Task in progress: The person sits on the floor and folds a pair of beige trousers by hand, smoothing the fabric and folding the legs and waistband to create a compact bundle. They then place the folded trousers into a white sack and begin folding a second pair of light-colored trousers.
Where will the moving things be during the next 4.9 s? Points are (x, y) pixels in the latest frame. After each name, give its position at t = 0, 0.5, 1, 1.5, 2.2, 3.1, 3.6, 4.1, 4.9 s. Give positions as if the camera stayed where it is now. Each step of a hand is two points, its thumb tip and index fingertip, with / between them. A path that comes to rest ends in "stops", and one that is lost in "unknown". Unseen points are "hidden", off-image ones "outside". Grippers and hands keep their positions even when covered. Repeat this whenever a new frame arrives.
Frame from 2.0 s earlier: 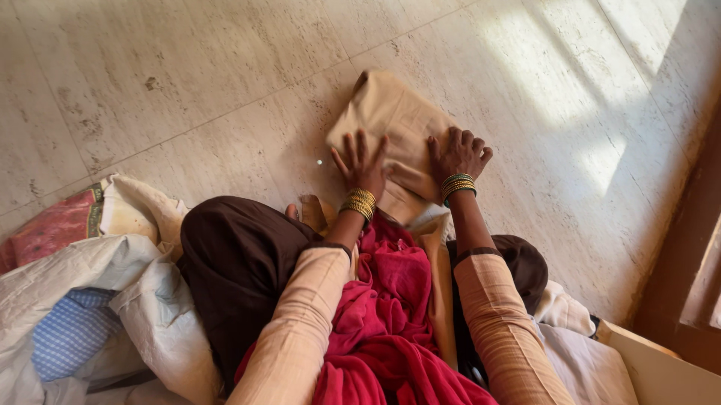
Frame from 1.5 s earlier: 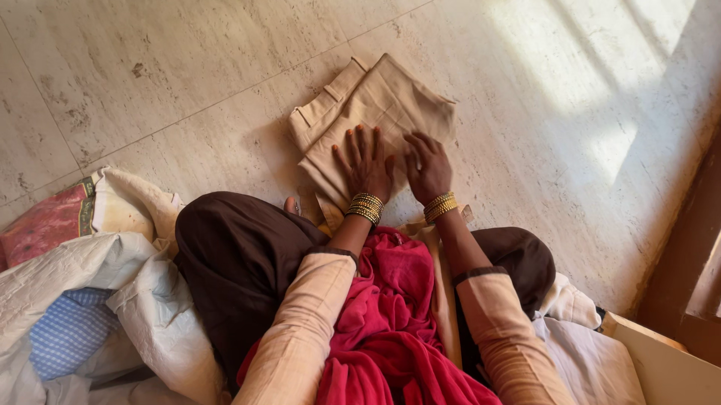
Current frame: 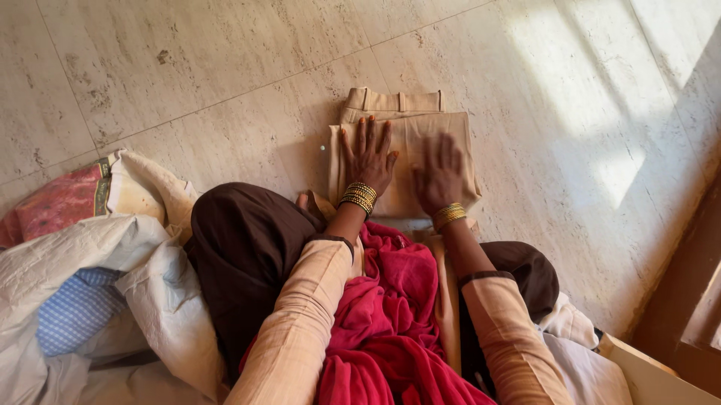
beige trousers: (403, 155) (400, 144) (401, 149) (398, 144) (433, 115) (417, 144) (415, 153) (419, 147) (424, 161)
left hand: (396, 154)/(389, 121) (374, 130)/(359, 102) (404, 150)/(394, 119) (364, 135)/(319, 116) (366, 129)/(373, 97) (409, 149)/(407, 117) (393, 138)/(374, 109) (420, 176)/(418, 137) (414, 162)/(408, 132)
right hand: (414, 163)/(432, 134) (406, 139)/(428, 112) (402, 151)/(415, 122) (427, 140)/(467, 120) (481, 140)/(489, 130) (414, 131)/(432, 105) (452, 131)/(478, 113) (423, 128)/(432, 104) (459, 166)/(464, 169)

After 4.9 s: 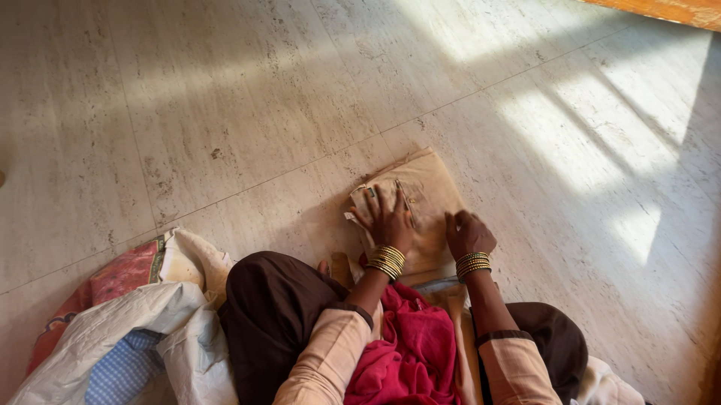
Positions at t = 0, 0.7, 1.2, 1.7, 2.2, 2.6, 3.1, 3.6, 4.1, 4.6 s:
beige trousers: (415, 214) (403, 181) (391, 181) (384, 179) (380, 183) (428, 135) (389, 177) (390, 177) (388, 201) (274, 280)
left hand: (406, 215)/(397, 189) (410, 211)/(402, 181) (390, 195)/(371, 172) (389, 198)/(374, 174) (388, 194)/(373, 175) (338, 173)/(356, 170) (358, 176)/(349, 188) (371, 190)/(346, 190) (385, 199)/(368, 197) (292, 305)/(263, 259)
right hand: (447, 216)/(453, 218) (407, 181)/(416, 162) (411, 198)/(419, 187) (410, 177)/(443, 160) (411, 190)/(408, 194) (448, 185)/(441, 159) (372, 212)/(381, 184) (393, 185)/(423, 160) (436, 197)/(439, 194) (391, 266)/(399, 217)

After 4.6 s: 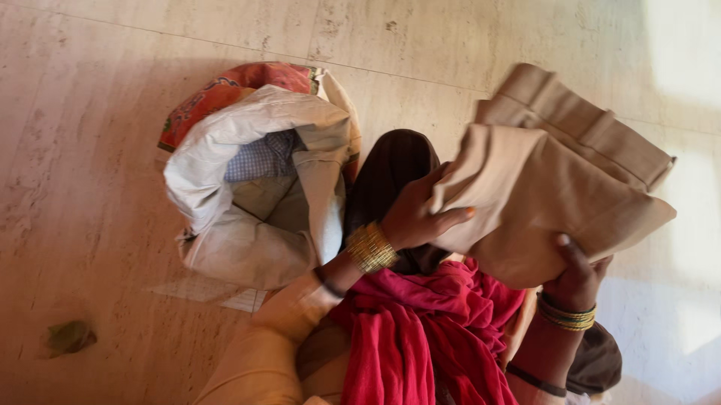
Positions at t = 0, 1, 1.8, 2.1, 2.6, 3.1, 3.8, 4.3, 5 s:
beige trousers: (552, 180) (170, 213) (182, 190) (182, 190) (182, 190) (240, 204) (243, 203) (270, 209) (267, 211)
white sack with red print: (259, 174) (259, 174) (257, 171) (221, 181) (245, 193) (241, 193) (269, 172) stops
left hand: (472, 215)/(465, 164) (246, 220)/(223, 195) (223, 237)/(209, 226) (120, 223)/(101, 205) (108, 222)/(55, 219) (303, 213)/(293, 171) (301, 203)/(296, 163) (275, 192)/(264, 162) (307, 223)/(310, 190)
right hand: (559, 239)/(592, 204) (267, 183)/(286, 145) (323, 169)/(337, 147) (332, 126)/(337, 135) (353, 143)/(356, 148) (342, 164)/(346, 148) (273, 220)/(252, 192) (279, 195)/(281, 150) (313, 223)/(309, 186)

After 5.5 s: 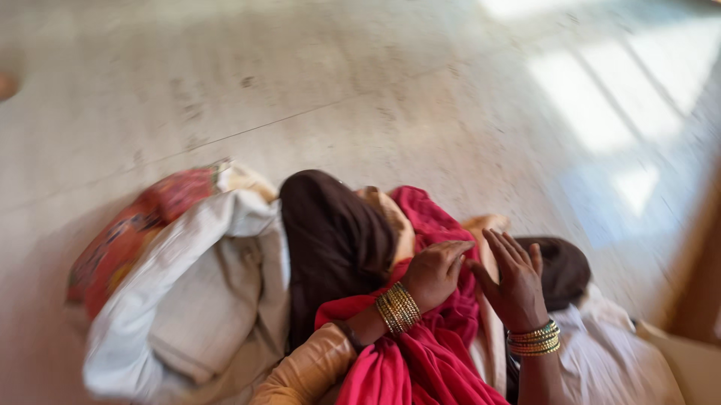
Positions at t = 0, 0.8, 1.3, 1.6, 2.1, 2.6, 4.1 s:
light grey drawstring trousers: (597, 360) (629, 362) (618, 354) (594, 327) (550, 211) hidden (398, 127)
left hand: (464, 257)/(471, 242) outside/(636, 368) (601, 367)/(621, 350) (565, 275)/(559, 240) (471, 307)/(461, 267) (443, 300)/(443, 281) (429, 340)/(439, 287)
right hand: (470, 266)/(486, 230) (597, 379)/(628, 334) (604, 367)/(631, 317) (614, 310)/(624, 280) (600, 178)/(603, 182) unknown

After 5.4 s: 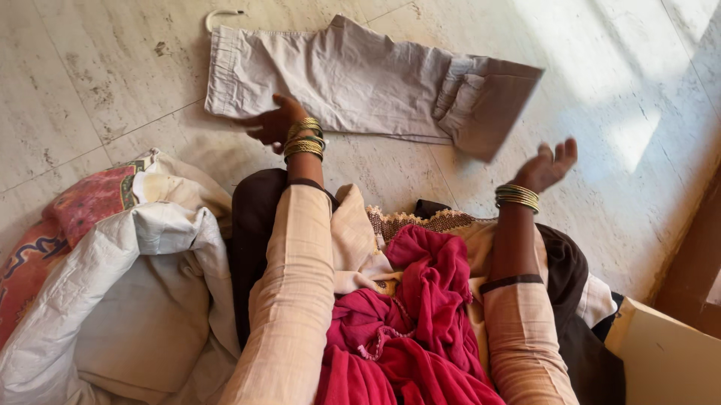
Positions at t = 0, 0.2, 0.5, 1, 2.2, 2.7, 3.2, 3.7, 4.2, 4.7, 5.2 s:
light grey drawstring trousers: (366, 88) (378, 82) (370, 84) (397, 98) (400, 97) (398, 96) (395, 98) (391, 102) (386, 100) stops
left hand: (283, 92)/(258, 109) (367, 94)/(334, 68) (397, 123)/(370, 98) (360, 107)/(331, 90) (399, 107)/(393, 74) (413, 118)/(403, 92) (419, 127)/(398, 97) (417, 136)/(398, 114) (408, 148)/(389, 138) (407, 149)/(388, 144) (402, 152)/(384, 151)
right hand: (539, 141)/(558, 132) (457, 131)/(470, 115) (446, 121)/(466, 90) (599, 116)/(614, 105) (431, 133)/(444, 102) (476, 106)/(505, 81) (592, 131)/(611, 137) (501, 89)/(508, 76) (519, 103)/(554, 91) (522, 104)/(552, 87) (502, 100)/(535, 81)

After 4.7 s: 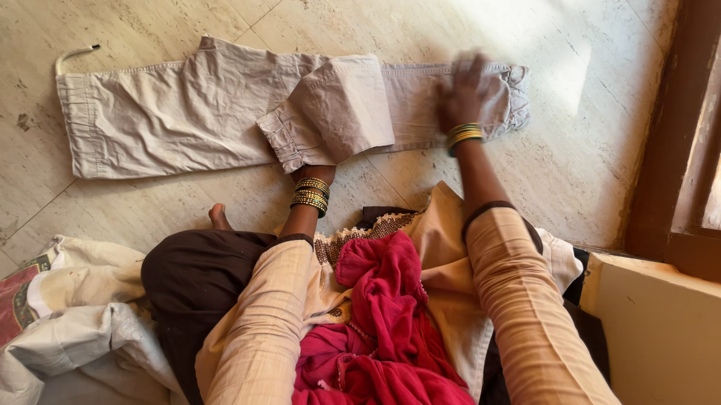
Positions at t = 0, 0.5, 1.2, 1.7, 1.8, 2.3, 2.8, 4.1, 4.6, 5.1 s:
light grey drawstring trousers: (295, 110) (297, 107) (303, 118) (291, 109) (295, 107) (299, 109) (308, 121) (297, 116) stops
left hand: (340, 154)/(320, 152) (337, 156)/(320, 159) (294, 94)/(261, 70) (344, 121)/(327, 87) (339, 118)/(314, 85) (330, 112)/(295, 86) (324, 134)/(295, 103) (302, 122)/(270, 97) (276, 109)/(231, 94) (250, 110)/(204, 108)
right hand: (439, 85)/(466, 59) (418, 85)/(448, 56) (381, 104)/(396, 71) (352, 123)/(364, 83) (369, 114)/(385, 75) (454, 85)/(489, 61) (363, 119)/(380, 79) (336, 144)/(342, 104) (436, 104)/(461, 69) (483, 91)/(526, 67)

